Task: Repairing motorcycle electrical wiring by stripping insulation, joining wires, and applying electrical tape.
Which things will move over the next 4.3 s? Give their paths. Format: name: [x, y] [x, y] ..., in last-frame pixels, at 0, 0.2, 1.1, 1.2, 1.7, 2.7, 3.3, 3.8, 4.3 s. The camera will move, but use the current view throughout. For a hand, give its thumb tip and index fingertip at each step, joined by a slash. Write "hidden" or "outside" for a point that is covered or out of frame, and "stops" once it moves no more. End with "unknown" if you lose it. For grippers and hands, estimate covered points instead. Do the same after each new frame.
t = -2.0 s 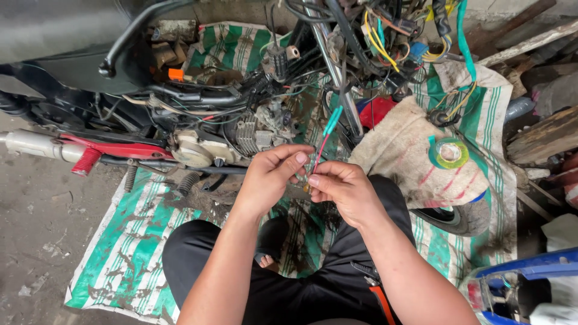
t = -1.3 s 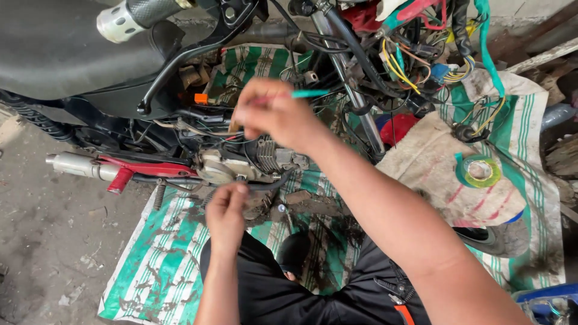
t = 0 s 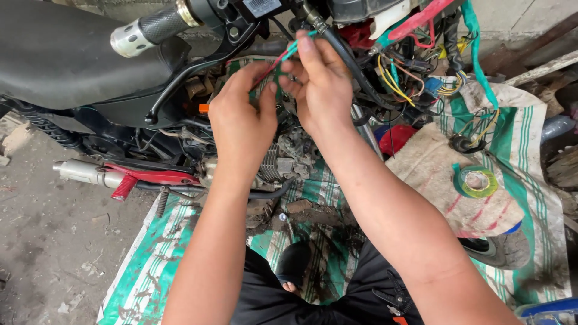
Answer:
red and green wire pair with teal-taped splices: [284, 56] [287, 38] [316, 134] [320, 135] [317, 143] stops
roll of green electrical tape: [476, 181] [476, 181] [476, 181] [476, 181] [477, 192] [399, 246] [398, 267] [383, 251] [381, 269]
left hand: [268, 84]/[268, 64] [256, 80]/[258, 70] [325, 143]/[318, 120] [307, 163]/[297, 148] [374, 246]/[374, 235] [351, 230]/[345, 213] [317, 218]/[307, 205] [307, 226]/[300, 215] [295, 224]/[286, 214]
right hand: [305, 41]/[299, 34] [306, 28]/[303, 24] [420, 207]/[435, 184] [465, 211]/[487, 192] [466, 211]/[473, 201] [381, 249]/[392, 238] [380, 269]/[376, 253] [371, 250]/[377, 257] [365, 263]/[360, 264]

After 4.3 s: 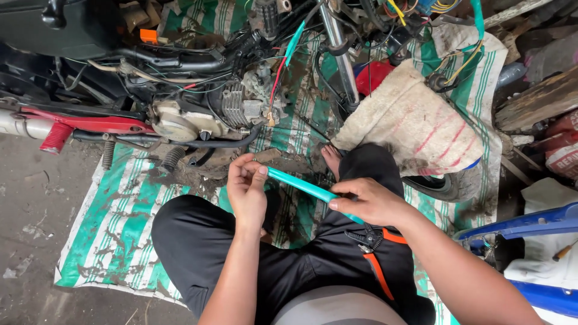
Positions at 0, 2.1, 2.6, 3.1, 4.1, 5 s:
roll of green electrical tape: [350, 206] [323, 133] [334, 131] [345, 134] [318, 214] hidden
right hand: [335, 202]/[330, 203] [324, 112]/[315, 107] [336, 112]/[324, 103] [347, 114]/[333, 105] [302, 213]/[307, 217] [300, 197]/[295, 196]

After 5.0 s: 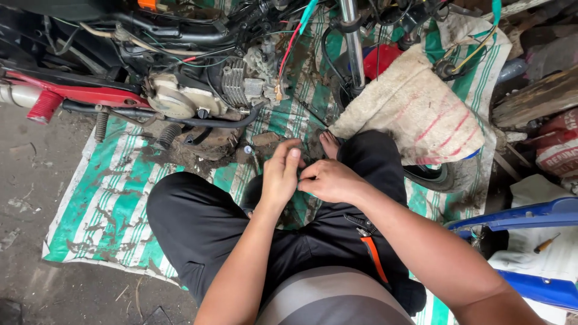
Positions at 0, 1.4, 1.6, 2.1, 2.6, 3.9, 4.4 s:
red and green wire pair with teal-taped splices: [302, 23] [302, 23] [302, 23] [302, 23] [302, 23] [324, 50] [310, 55]
roll of green electrical tape: hidden [442, 110] [443, 112] [459, 117] stops
strip of teal electrical tape: hidden [328, 152] [334, 157] [345, 160] [357, 163] [368, 126] [360, 111]
left hand: [293, 151]/[301, 142] [310, 138]/[308, 121] [316, 146]/[311, 122] [325, 155]/[313, 121] [328, 146]/[314, 119] [341, 5]/outside [331, 11]/[338, 10]
right hand: [303, 180]/[298, 180] [435, 114]/[444, 100] [430, 116]/[467, 86] [354, 162]/[353, 143] [372, 163]/[372, 161] [375, 117]/[369, 110] [365, 107]/[358, 101]

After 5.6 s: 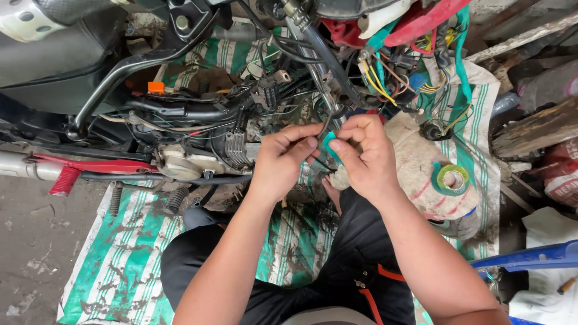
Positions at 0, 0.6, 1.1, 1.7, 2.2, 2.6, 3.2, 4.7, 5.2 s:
red and green wire pair with teal-taped splices: [318, 138] [326, 133] [310, 156] [329, 132] [327, 129] [327, 130] [316, 149] [314, 162] [314, 159]
strip of teal electrical tape: [331, 147] [330, 150] [335, 159] [338, 157] [336, 154] [335, 155] [336, 157] [317, 134] [295, 138]
left hand: [312, 140]/[319, 129] [321, 136]/[325, 129] [325, 133]/[328, 131] [320, 133]/[322, 133] [322, 126]/[322, 134] [327, 129]/[328, 133] [323, 133]/[326, 132] [318, 146]/[291, 127] [311, 145]/[279, 126]
right hand: [333, 143]/[345, 128] [328, 141]/[340, 127] [328, 139]/[329, 127] [331, 139]/[328, 125] [331, 144]/[329, 124] [332, 143]/[328, 126] [327, 142]/[329, 129] [326, 134]/[322, 136] [323, 138]/[325, 144]

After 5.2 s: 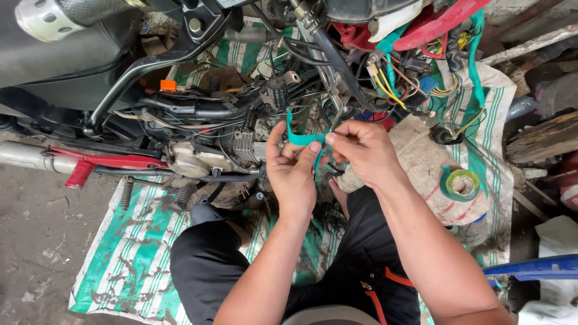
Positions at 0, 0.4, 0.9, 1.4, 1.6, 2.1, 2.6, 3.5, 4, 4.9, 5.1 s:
red and green wire pair with teal-taped splices: [319, 159] [330, 162] [330, 142] [315, 157] [318, 160] [325, 154] [329, 145] [312, 161] [321, 147] [323, 149] [329, 149]
strip of teal electrical tape: [300, 137] [307, 145] [316, 144] [337, 171] [342, 174] [349, 176] [338, 165] [324, 156] [306, 141] [297, 146] [303, 152]
left hand: [315, 145]/[284, 125] [327, 155]/[297, 132] [327, 158]/[322, 148] [322, 134]/[332, 141] [334, 141]/[336, 139] [330, 139]/[336, 141] [323, 145]/[330, 137] [321, 148]/[320, 133] [319, 149]/[293, 130] [316, 153]/[296, 136] [321, 160]/[324, 152]
right hand: [328, 138]/[330, 144] [332, 138]/[332, 146] [331, 149]/[328, 148] [332, 155]/[330, 155] [338, 155]/[337, 157] [341, 158]/[343, 165] [331, 151]/[332, 155] [322, 147]/[320, 143] [326, 141]/[325, 133] [327, 139]/[333, 141] [327, 139]/[335, 142]

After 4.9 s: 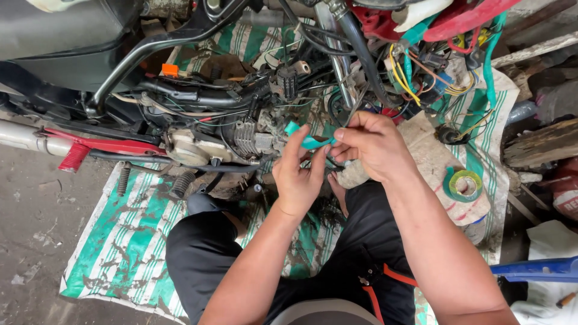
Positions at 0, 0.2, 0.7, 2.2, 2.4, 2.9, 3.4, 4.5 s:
strip of teal electrical tape: [305, 138] [311, 145] [330, 168] [339, 170] [336, 169] [335, 165] [332, 166] [322, 144]
left hand: [324, 146]/[306, 128] [328, 154]/[333, 146] [317, 150]/[324, 144] [330, 134]/[332, 138] [330, 130]/[332, 135] [326, 135]/[332, 137] [316, 149]/[320, 146] [321, 154]/[306, 155]
right hand: [335, 132]/[341, 135] [335, 133]/[343, 136] [329, 143]/[333, 134] [329, 156]/[331, 157] [330, 156]/[331, 159] [330, 154]/[331, 161] [329, 149]/[331, 157] [330, 144]/[330, 141]

